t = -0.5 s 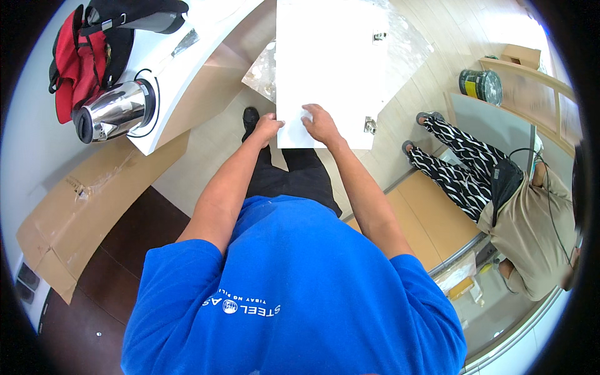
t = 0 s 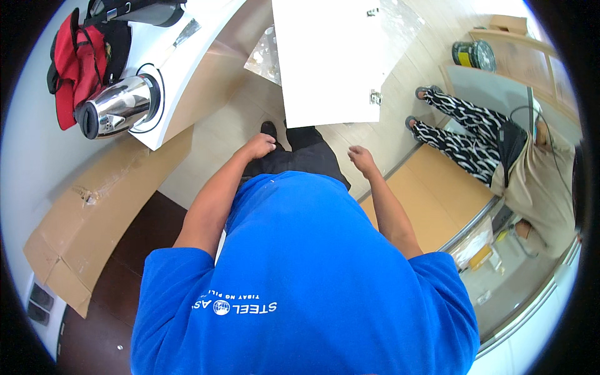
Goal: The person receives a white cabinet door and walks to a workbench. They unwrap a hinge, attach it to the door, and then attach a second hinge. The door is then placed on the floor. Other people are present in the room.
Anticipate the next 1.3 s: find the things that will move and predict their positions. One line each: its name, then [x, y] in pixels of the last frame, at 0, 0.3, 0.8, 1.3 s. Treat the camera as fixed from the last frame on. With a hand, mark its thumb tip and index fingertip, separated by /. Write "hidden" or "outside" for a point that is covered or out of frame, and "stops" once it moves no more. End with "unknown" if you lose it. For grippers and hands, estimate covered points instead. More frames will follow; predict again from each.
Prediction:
left hand: [271, 144]/[273, 138] [240, 135]/[240, 134] [235, 147]/[237, 146] [262, 144]/[261, 143]
right hand: [346, 152]/[347, 148] [331, 188]/[331, 184] [317, 198]/[319, 191] [333, 208]/[334, 202]

